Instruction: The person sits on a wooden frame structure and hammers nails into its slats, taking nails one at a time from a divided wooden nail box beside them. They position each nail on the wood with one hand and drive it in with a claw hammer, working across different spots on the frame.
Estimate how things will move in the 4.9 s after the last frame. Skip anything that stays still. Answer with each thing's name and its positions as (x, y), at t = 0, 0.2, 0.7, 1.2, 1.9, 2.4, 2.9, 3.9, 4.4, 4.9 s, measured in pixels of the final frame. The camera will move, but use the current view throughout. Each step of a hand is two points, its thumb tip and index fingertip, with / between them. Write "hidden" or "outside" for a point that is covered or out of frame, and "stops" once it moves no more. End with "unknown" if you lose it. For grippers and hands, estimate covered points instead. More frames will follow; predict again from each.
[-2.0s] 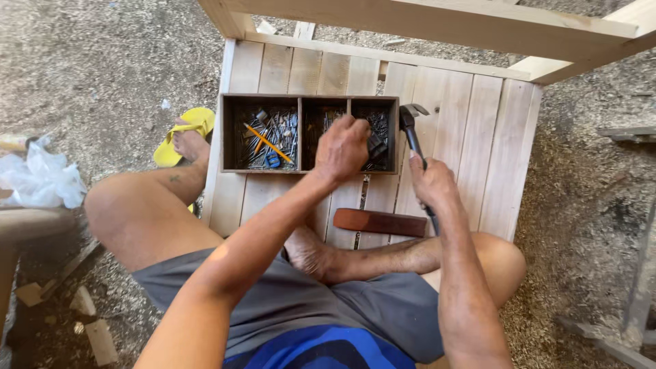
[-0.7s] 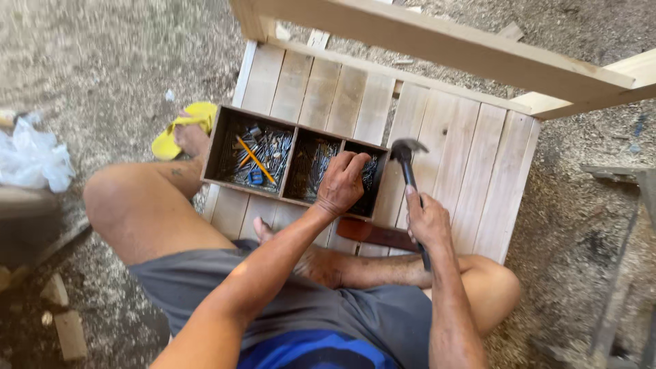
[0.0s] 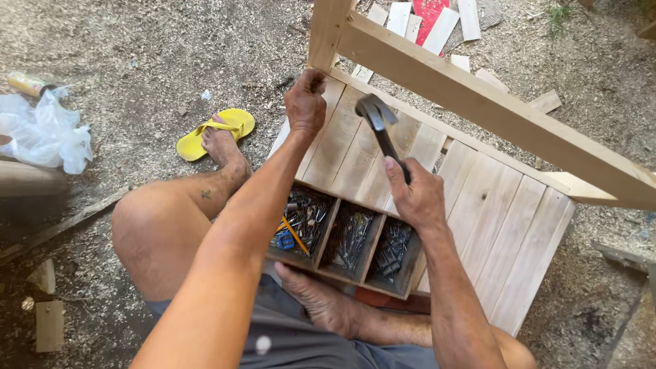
claw hammer: (385, 140) (368, 117) (357, 103) (356, 108) (366, 118) (365, 116) (398, 100) (354, 101) (373, 121) (427, 190)
left hand: (321, 82)/(323, 76) (328, 87)/(329, 83) (328, 91)/(330, 84) (330, 89)/(330, 83) (334, 117)/(298, 85) (315, 101)/(298, 92) (312, 103)/(302, 102) (313, 98)/(298, 89) (310, 92)/(297, 76) (399, 233)/(393, 229)
right hand: (390, 164)/(398, 180) (374, 141)/(382, 154) (362, 125)/(368, 143) (357, 133)/(364, 152) (368, 135)/(375, 153) (373, 134)/(373, 153) (391, 130)/(385, 135) (361, 116)/(366, 129) (382, 141)/(393, 162) (432, 203)/(435, 224)

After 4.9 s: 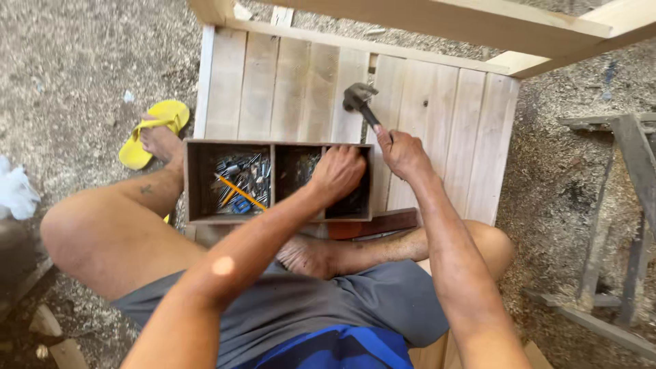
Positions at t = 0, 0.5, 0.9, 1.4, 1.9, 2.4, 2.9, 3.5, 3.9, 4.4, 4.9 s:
claw hammer: (369, 116) (393, 133) (449, 116) (488, 116) (502, 113) (499, 115) (482, 106) (423, 117) (399, 120) (419, 111) (458, 108)
left hand: (357, 168)/(351, 166) (337, 173)/(352, 163) (404, 118)/(409, 110) (465, 82)/(466, 79) (466, 82)/(468, 80) (465, 81)/(468, 81) (467, 81)/(474, 73) (356, 140)/(358, 138) (342, 170)/(340, 168) (344, 165)/(349, 159) (424, 87)/(425, 83)
right hand: (376, 127)/(389, 147) (404, 144)/(414, 159) (457, 133)/(459, 155) (488, 132)/(470, 155) (494, 134)/(478, 153) (489, 132)/(472, 146) (480, 128)/(467, 148) (429, 130)/(432, 151) (406, 135)/(417, 152) (421, 127)/(428, 149) (454, 128)/(449, 153)

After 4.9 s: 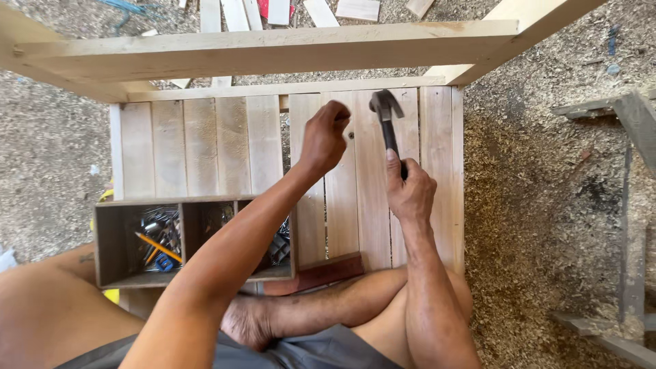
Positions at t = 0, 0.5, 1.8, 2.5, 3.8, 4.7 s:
claw hammer: (388, 131) (408, 128) (391, 125) (339, 146) (373, 129) (364, 126)
small metal nail: hidden hidden hidden hidden (326, 101) (339, 98)
left hand: (345, 117)/(345, 113) (369, 99)/(371, 94) (371, 95)/(374, 91) (290, 219)/(291, 219) (324, 98)/(324, 95) (340, 96)/(344, 90)
right hand: (386, 155)/(393, 181) (409, 157)/(400, 182) (391, 149)/(390, 175) (346, 162)/(359, 181) (369, 147)/(368, 175) (368, 153)/(371, 173)

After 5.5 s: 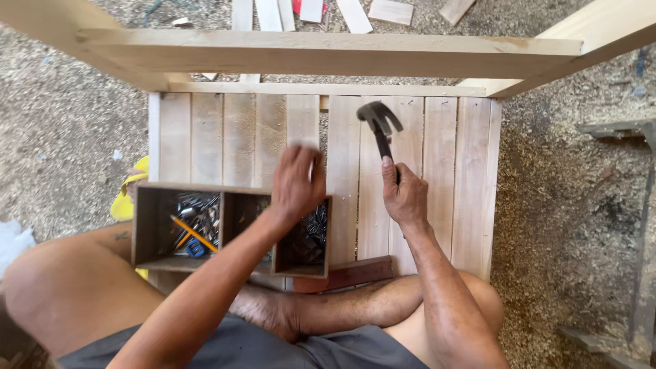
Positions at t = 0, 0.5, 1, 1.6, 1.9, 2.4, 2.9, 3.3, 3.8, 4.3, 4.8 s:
claw hammer: (382, 139) (367, 145) (368, 145) (388, 131) (395, 134) (394, 135) (375, 136) (369, 134) (340, 160) (339, 169) (357, 133)
left hand: (319, 159)/(318, 156) (314, 225)/(316, 222) (311, 187)/(316, 183) (346, 97)/(346, 95) (349, 104)/(349, 100) (349, 103)/(349, 99) (326, 134)/(328, 132) (314, 219)/(313, 211) (302, 229)/(302, 221) (296, 120)/(297, 115) (310, 103)/(311, 100)
right hand: (385, 160)/(390, 181) (371, 162)/(380, 183) (376, 158)/(380, 184) (390, 152)/(390, 178) (391, 154)/(390, 172) (389, 155)/(385, 173) (377, 155)/(385, 172) (371, 156)/(381, 170) (349, 176)/(364, 192) (344, 182)/(355, 197) (356, 160)/(357, 182)

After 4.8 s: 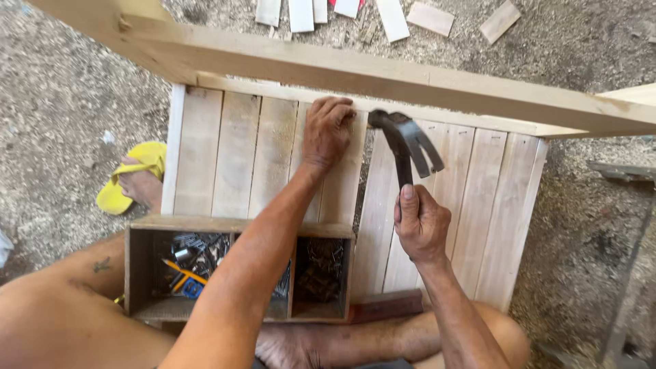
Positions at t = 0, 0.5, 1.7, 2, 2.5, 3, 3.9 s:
claw hammer: (404, 159) (399, 154) (373, 179) (373, 175) (373, 175) (374, 180) (372, 162)
left hand: (350, 114)/(353, 111) (348, 117)/(355, 111) (333, 240)/(330, 236) (334, 242)/(335, 233) (334, 249)/(336, 240) (306, 159)/(314, 149) (319, 104)/(322, 101)
right hand: (403, 189)/(395, 209) (393, 181)/(386, 198) (374, 194)/(381, 208) (375, 192)/(380, 205) (375, 192)/(381, 207) (376, 196)/(382, 210) (371, 192)/(374, 199)

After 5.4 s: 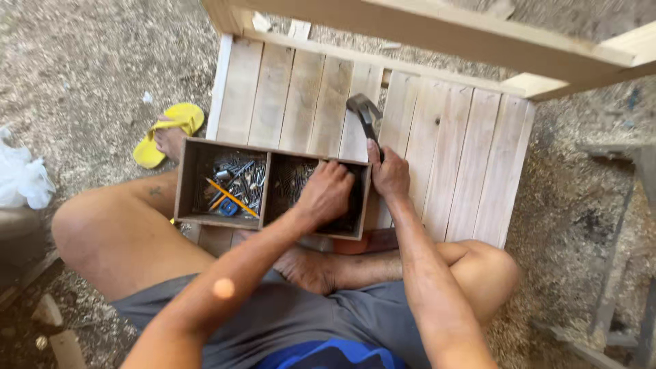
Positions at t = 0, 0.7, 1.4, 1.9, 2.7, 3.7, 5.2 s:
claw hammer: (369, 129) (370, 128) (374, 134) (373, 132) (339, 94) (327, 83) (382, 144)
small metal nail: hidden hidden hidden hidden (281, 55) (286, 53) (312, 56)
left hand: (348, 188)/(346, 185) (350, 186)/(353, 182) (350, 193)/(351, 188) (324, 130)/(339, 114) (285, 56)/(282, 54) (283, 58)/(283, 53) (345, 194)/(350, 186)
right hand: (371, 143)/(380, 159) (370, 141)/(378, 154) (371, 146)/(379, 161) (371, 147)/(379, 163) (346, 112)/(361, 126) (338, 106)/(350, 119) (383, 156)/(389, 172)

